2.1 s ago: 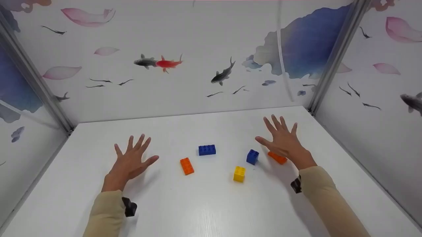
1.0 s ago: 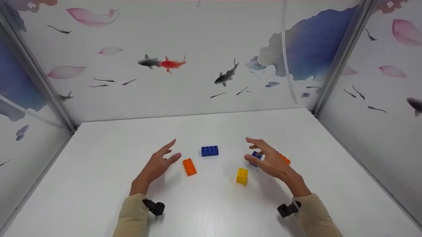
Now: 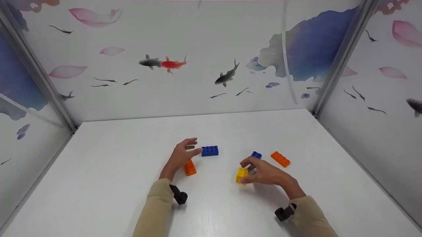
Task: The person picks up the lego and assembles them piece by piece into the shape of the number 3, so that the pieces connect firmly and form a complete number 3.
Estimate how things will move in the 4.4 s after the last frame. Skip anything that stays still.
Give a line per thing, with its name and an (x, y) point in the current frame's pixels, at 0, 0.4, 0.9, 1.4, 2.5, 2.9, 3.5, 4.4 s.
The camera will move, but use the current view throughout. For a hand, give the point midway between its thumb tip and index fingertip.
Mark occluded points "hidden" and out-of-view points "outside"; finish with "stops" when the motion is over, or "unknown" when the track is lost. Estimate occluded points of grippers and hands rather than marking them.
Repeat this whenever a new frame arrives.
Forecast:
yellow square lego brick: (242, 175) (242, 175) (242, 175) (242, 175) (230, 157) (223, 152) (217, 144) (214, 143)
right hand: (243, 173) (244, 174) (244, 175) (245, 176) (234, 156) (227, 150) (221, 142) (217, 142)

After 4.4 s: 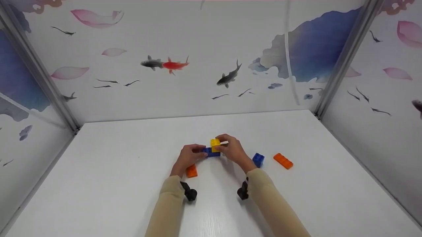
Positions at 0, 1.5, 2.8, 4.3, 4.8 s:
left hand: (210, 151) (210, 151) (210, 150) (195, 162) (193, 164)

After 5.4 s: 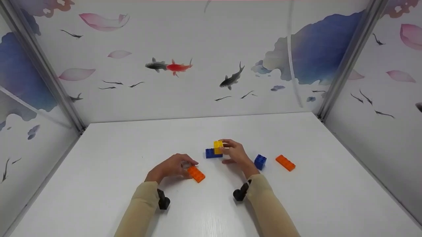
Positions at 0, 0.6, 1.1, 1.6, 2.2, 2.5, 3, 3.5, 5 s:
orange flat lego brick: (196, 174) (198, 169) (203, 153) (209, 145) (212, 143) (213, 143) stops
left hand: (198, 170) (198, 169) (203, 155) (210, 147) (214, 143) stops

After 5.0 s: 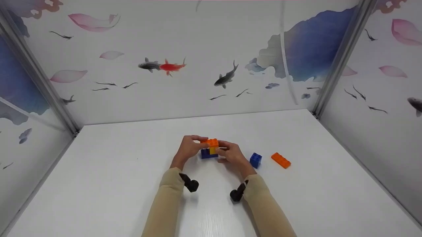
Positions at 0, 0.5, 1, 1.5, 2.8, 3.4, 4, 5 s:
right hand: (219, 145) (220, 146) (220, 146) (219, 144) (219, 143) (219, 144) (221, 144) (250, 146)

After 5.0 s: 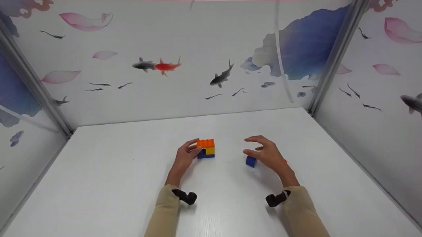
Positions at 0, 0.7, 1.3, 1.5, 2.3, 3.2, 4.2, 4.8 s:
blue square lego brick: (251, 161) (251, 161) (252, 159) (251, 158) (240, 152) (224, 137) hidden (210, 138)
right hand: (246, 146) (256, 155) (255, 158) (255, 156) (245, 150) (228, 135) unknown

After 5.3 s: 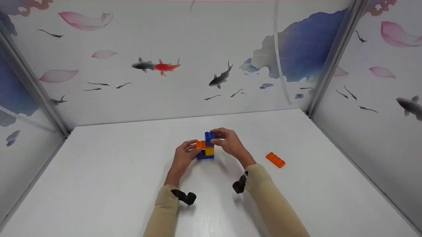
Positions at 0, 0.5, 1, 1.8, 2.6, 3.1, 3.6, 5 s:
right hand: (214, 137) (214, 137) (214, 138) (214, 138) (214, 138) (214, 138) (214, 138) (244, 133)

